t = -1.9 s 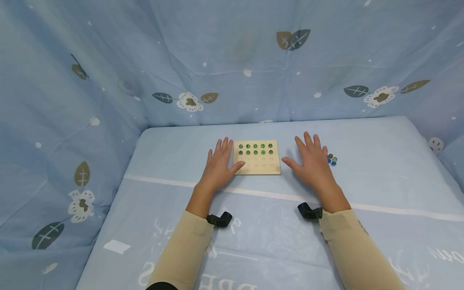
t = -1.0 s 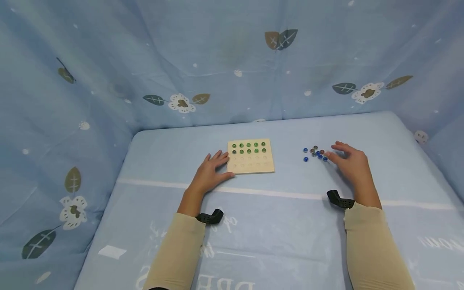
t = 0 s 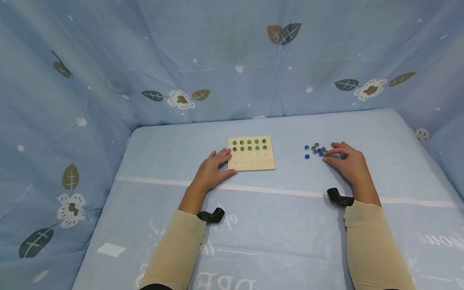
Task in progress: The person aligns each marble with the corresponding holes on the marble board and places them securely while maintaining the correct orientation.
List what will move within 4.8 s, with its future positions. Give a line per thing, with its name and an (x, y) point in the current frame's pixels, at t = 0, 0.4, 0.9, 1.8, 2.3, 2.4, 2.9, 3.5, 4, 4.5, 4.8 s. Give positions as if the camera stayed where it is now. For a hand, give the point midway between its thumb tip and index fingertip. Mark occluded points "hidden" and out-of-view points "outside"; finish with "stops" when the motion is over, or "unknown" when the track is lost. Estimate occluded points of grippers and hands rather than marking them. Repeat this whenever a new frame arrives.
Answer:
blue marble: (326, 155) (326, 156) (326, 156) (273, 148) (266, 152) stops
right hand: (325, 155) (324, 156) (324, 157) (273, 149) (264, 153) (264, 154) (264, 155) (264, 155) (273, 146) (308, 141) (307, 146)

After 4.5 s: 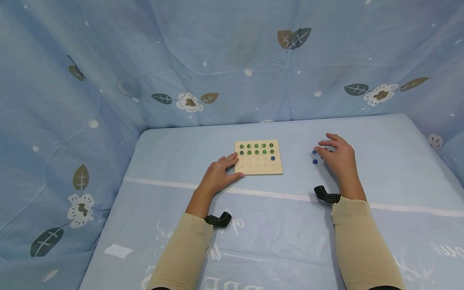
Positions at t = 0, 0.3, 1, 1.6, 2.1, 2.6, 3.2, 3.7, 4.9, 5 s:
blue marble: (315, 152) (315, 152) (314, 152) (311, 147) (285, 155) (275, 163) hidden hidden (273, 166) (273, 166)
right hand: (316, 145) (315, 150) (314, 152) (310, 149) (285, 157) (274, 165) unknown

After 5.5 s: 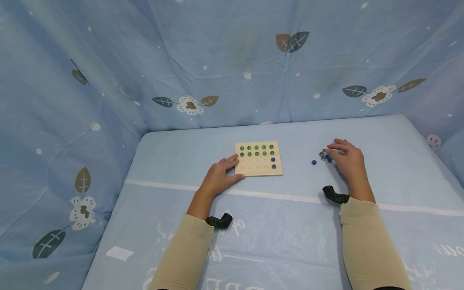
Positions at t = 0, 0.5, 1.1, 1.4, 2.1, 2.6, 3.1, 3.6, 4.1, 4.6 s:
amber swirl marble: (324, 151) (324, 151) (324, 151) (323, 151) (295, 145) (268, 155) (264, 159) stops
right hand: (327, 147) (325, 149) (323, 150) (323, 149) (294, 146) (267, 157) (263, 161) (263, 160) (270, 156) (295, 146)

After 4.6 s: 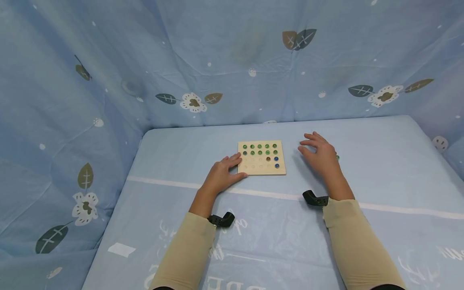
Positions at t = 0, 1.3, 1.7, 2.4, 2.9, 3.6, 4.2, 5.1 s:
blue marble: (318, 163) (318, 163) (318, 162) (316, 160) (310, 156) (278, 153) (261, 155) (260, 158)
right hand: (299, 145) (319, 159) (317, 164) (314, 162) (308, 158) (276, 155) (258, 157) (258, 160)

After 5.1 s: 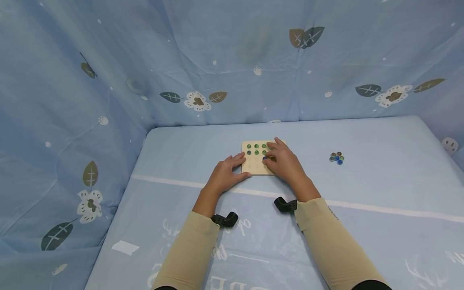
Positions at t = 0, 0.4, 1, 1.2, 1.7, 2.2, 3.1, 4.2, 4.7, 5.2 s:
red swirl marble: (339, 154) (339, 154) (339, 154) (339, 154) (339, 154) (342, 152) (339, 152) (277, 142) (262, 151) (257, 157)
right hand: (262, 160) (272, 153) (309, 143) (326, 141) (344, 148) (341, 150) (341, 149) (275, 141) (260, 150) (254, 160)

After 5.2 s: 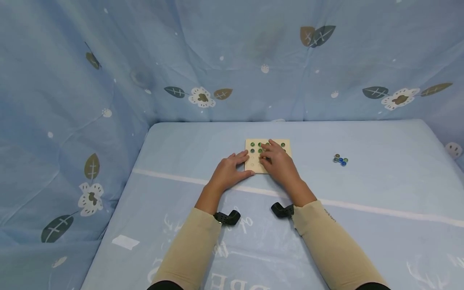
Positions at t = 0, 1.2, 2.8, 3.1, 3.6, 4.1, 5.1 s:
dark swirl marble: (337, 155) (337, 155) (337, 155) (337, 154) (335, 153) (335, 151) (303, 143)
right hand: (258, 158) (260, 157) (341, 151) (339, 153) (336, 153) (336, 151) (303, 142)

